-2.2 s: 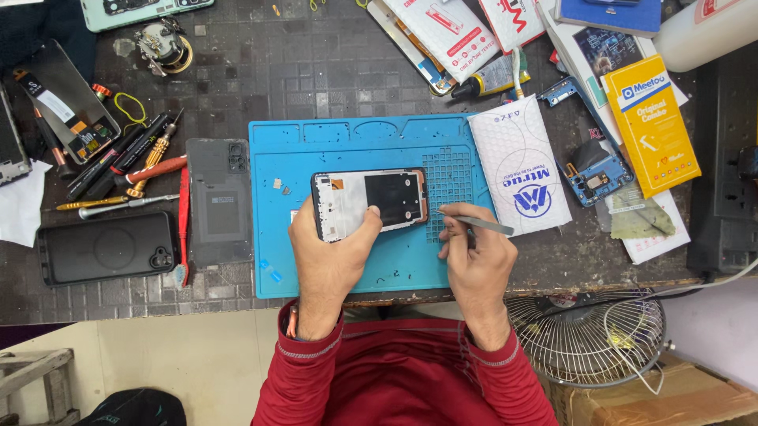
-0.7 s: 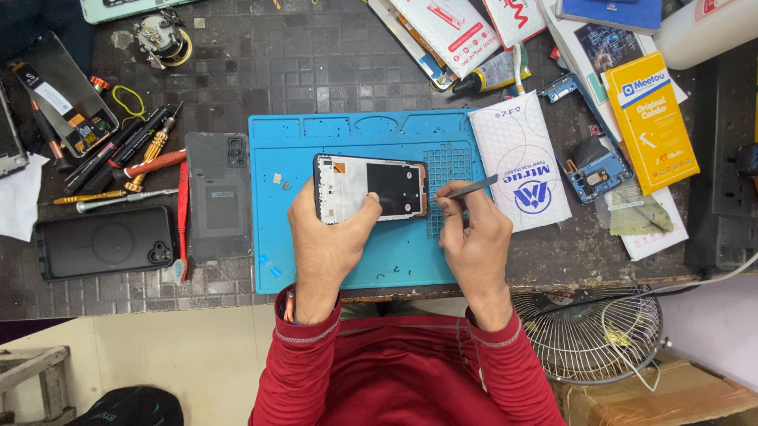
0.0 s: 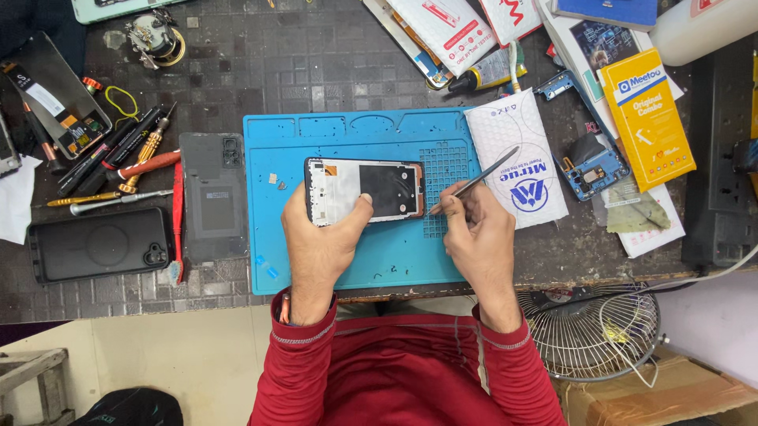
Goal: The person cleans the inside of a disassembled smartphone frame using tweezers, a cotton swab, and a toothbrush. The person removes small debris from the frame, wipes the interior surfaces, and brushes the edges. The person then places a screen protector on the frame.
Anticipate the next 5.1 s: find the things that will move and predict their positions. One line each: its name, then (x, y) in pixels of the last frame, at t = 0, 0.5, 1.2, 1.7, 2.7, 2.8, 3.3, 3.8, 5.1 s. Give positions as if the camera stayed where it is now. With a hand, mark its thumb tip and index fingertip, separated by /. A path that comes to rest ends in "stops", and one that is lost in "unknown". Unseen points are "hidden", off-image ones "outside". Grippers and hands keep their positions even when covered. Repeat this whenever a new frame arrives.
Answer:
disassembled smartphone frame: (365, 191) (365, 189) (363, 190) (364, 191) (371, 224) (368, 225) (378, 218) (378, 206) (377, 205)
metal tweezers: (476, 180) (466, 199) (476, 198) (471, 185) (468, 207) (469, 208) (483, 205) (469, 216) (461, 217)
left hand: (364, 197)/(351, 184) (365, 196)/(353, 184) (363, 196)/(350, 186) (363, 196)/(350, 186) (366, 236)/(341, 225) (358, 242)/(336, 221) (368, 229)/(359, 208) (366, 214)/(358, 194) (364, 213)/(357, 195)
right hand: (448, 196)/(448, 198) (441, 198)/(440, 193) (445, 203)/(446, 200) (443, 194)/(445, 191) (432, 219)/(431, 217) (433, 219)/(432, 217) (448, 212)/(447, 209) (427, 220)/(427, 215) (419, 216)/(421, 214)

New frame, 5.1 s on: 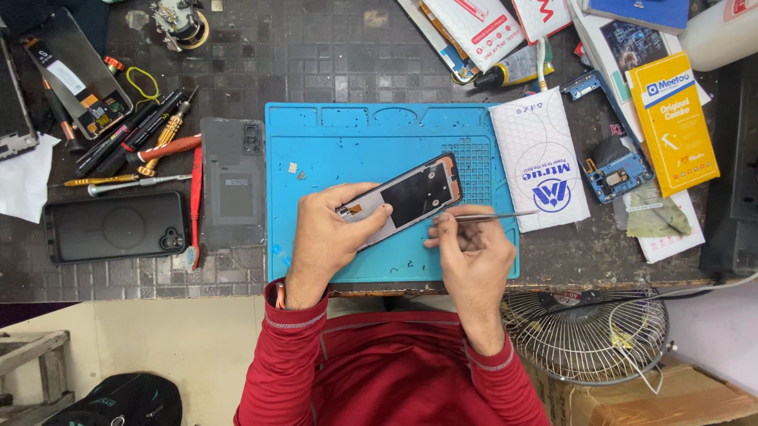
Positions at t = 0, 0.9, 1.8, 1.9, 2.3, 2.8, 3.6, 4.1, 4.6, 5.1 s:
disassembled smartphone frame: (398, 201) (397, 199) (399, 197) (391, 195) (384, 188) (382, 174) (393, 218) (379, 180) stops
metal tweezers: (483, 218) (399, 249) (429, 228) (431, 246) (513, 255) (475, 239) (470, 272) (462, 242) (460, 241) (455, 243)
left hand: (386, 209)/(378, 190) (385, 206)/(373, 187) (381, 207)/(371, 192) (375, 206)/(369, 192) (382, 207)/(377, 187) (393, 201)/(373, 172) (404, 239)/(386, 205) (396, 207)/(371, 162) (396, 207)/(375, 165) (396, 207)/(380, 173)
right hand: (441, 215)/(442, 213) (371, 252)/(375, 246) (399, 250)/(397, 252) (421, 251)/(413, 255) (475, 251)/(484, 231) (445, 238)/(454, 230) (441, 270)/(450, 262) (436, 241)/(444, 233) (434, 240)/(441, 234) (427, 241)/(435, 237)

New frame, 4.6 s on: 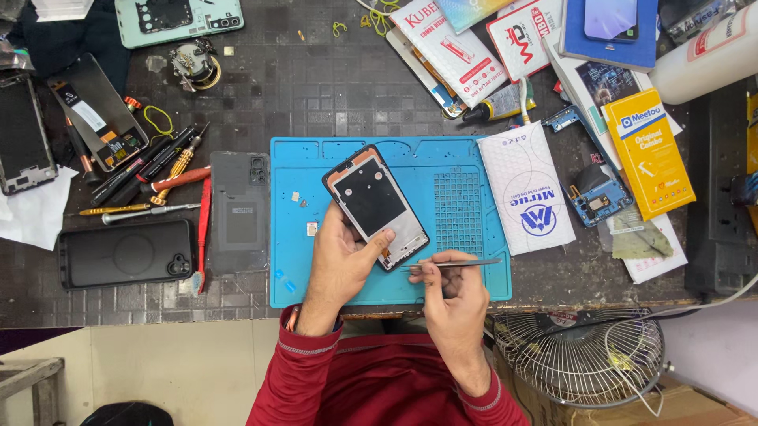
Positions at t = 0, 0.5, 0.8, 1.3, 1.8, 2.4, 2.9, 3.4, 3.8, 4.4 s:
disassembled smartphone frame: (375, 207) (376, 209) (375, 208) (376, 210) (363, 209) (355, 220) (378, 240) (393, 255) (384, 263) (395, 259)
metal tweezers: (451, 264) (447, 265) (441, 271) (439, 260) (436, 163) (392, 122) stops
white and orange toothbrush: (525, 104) (525, 104) (525, 104) (525, 104) (525, 104) (530, 101) (683, 85) (448, 294) (441, 311) (450, 289)
left hand: (391, 232)/(371, 194) (391, 233)/(375, 201) (391, 232)/(376, 200) (390, 234)/(377, 205) (381, 233)/(363, 198) (372, 237)/(369, 210) (389, 236)/(398, 215) (401, 251)/(397, 242) (397, 260)/(392, 246) (406, 264)/(402, 250)
right hand: (428, 264)/(435, 258) (421, 265)/(429, 261) (415, 268)/(421, 265) (414, 260)/(417, 257) (425, 188)/(436, 163) (529, 112)/(535, 111) (680, 103)/(679, 99) (435, 299)/(436, 272) (431, 301)/(430, 274) (440, 298)/(441, 265)

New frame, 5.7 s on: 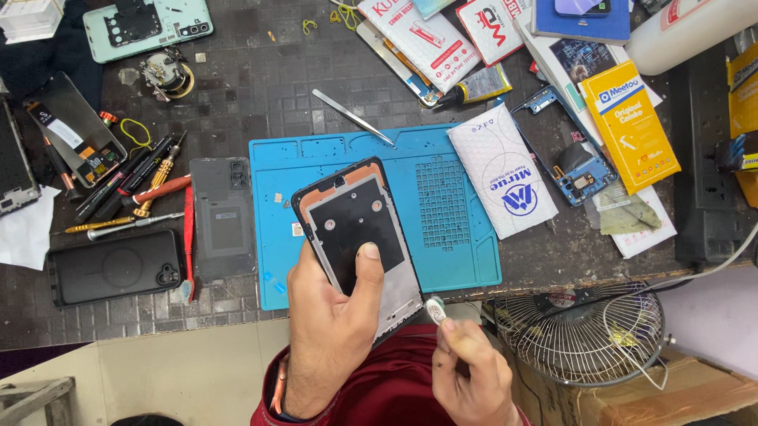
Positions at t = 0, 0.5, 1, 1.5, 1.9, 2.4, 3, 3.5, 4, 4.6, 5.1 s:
disassembled smartphone frame: (359, 248) (359, 242) (359, 233) (344, 233) (339, 232) (331, 242) (339, 249) (348, 247) (351, 242) (366, 244) (355, 244)
white and orange toothbrush: (456, 346) (439, 345) (447, 357) (437, 357) (424, 348) (419, 356) (405, 338) (429, 349) (467, 368) (420, 332) (432, 342)
left hand: (372, 249)/(371, 234) (372, 246)/(367, 230) (356, 228)/(365, 204) (343, 230)/(357, 196) (280, 245)/(350, 186) (247, 254)/(343, 204) (246, 256)/(363, 203) (258, 250)/(371, 204) (258, 239)/(370, 206) (283, 255)/(382, 202) (276, 260)/(376, 204)
right hand: (444, 334)/(452, 321) (424, 333)/(429, 319) (434, 348)/(441, 333) (424, 350)/(430, 334) (406, 345)/(404, 329) (401, 352)/(389, 322) (392, 344)/(382, 322) (414, 348)/(403, 326) (452, 368)/(443, 338) (408, 341)/(391, 306) (415, 340)/(395, 307)

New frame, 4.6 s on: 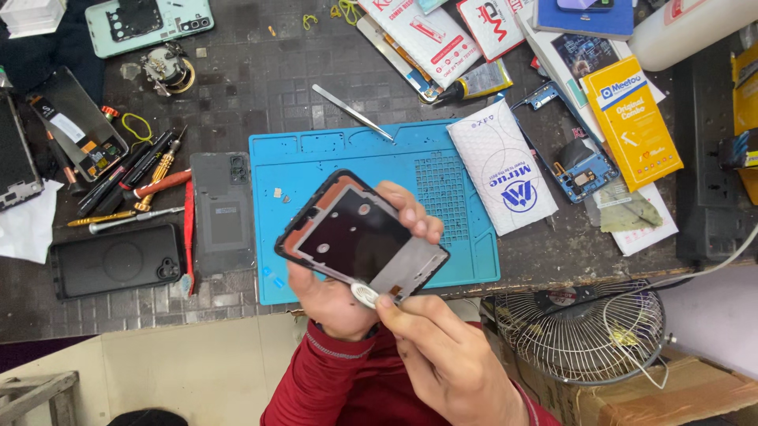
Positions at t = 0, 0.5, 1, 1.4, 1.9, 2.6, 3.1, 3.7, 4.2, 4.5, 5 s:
disassembled smartphone frame: (361, 240) (350, 240) (329, 227) (342, 242) (376, 249) (428, 312) (397, 242) (336, 236) (359, 245) (354, 241) (343, 239)
white and orange toothbrush: (415, 329) (427, 339) (429, 348) (479, 336) (512, 304) (486, 237) (507, 230) (481, 297) (449, 284) (449, 284) (449, 295)
left hand: (278, 250)/(377, 199) (271, 254)/(372, 201) (242, 230)/(329, 181) (248, 253)/(354, 204) (304, 248)/(409, 207) (394, 240)/(462, 289) (243, 297)/(376, 185) (253, 266)/(341, 184) (300, 267)/(385, 202) (294, 259)/(377, 202) (285, 249)/(373, 199)
right hand: (404, 339)/(387, 303) (411, 338)/(391, 304) (422, 354)/(406, 324) (471, 329)/(471, 304) (486, 293)/(515, 257) (459, 319)/(443, 278) (462, 262)/(451, 250) (466, 290)/(495, 246) (443, 283)/(423, 245) (440, 288)/(419, 250) (441, 297)/(415, 253)

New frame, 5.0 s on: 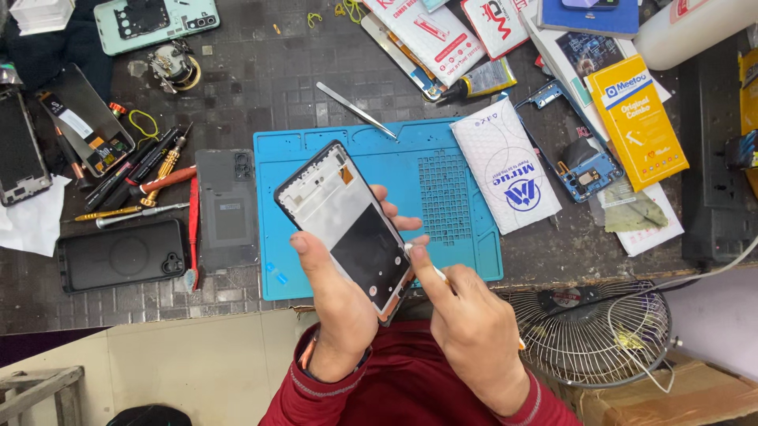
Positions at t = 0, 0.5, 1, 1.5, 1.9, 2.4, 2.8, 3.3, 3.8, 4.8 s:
disassembled smartphone frame: (347, 232) (346, 233) (357, 231) (350, 225) (338, 225) (342, 225) (341, 230) (340, 232) (339, 234) (329, 238)
white and orange toothbrush: (454, 289) (462, 300) (464, 284) (469, 298) (504, 310) (456, 312) (462, 312) (474, 316) (462, 314) (500, 321)
left hand: (289, 241)/(377, 192) (282, 243)/(378, 191) (299, 241)/(385, 196) (290, 222)/(383, 187) (262, 223)/(367, 184) (272, 227)/(379, 187) (272, 233)/(378, 191) (264, 242)/(374, 194) (271, 258)/(378, 201) (256, 257)/(363, 202)
right hand: (445, 291)/(419, 246) (453, 302)/(438, 261) (448, 291)/(426, 249) (449, 294)/(425, 248) (492, 294)/(499, 269) (450, 306)/(436, 275) (452, 295)/(441, 264) (464, 306)/(458, 276) (456, 304)/(441, 269) (491, 318)/(492, 286)

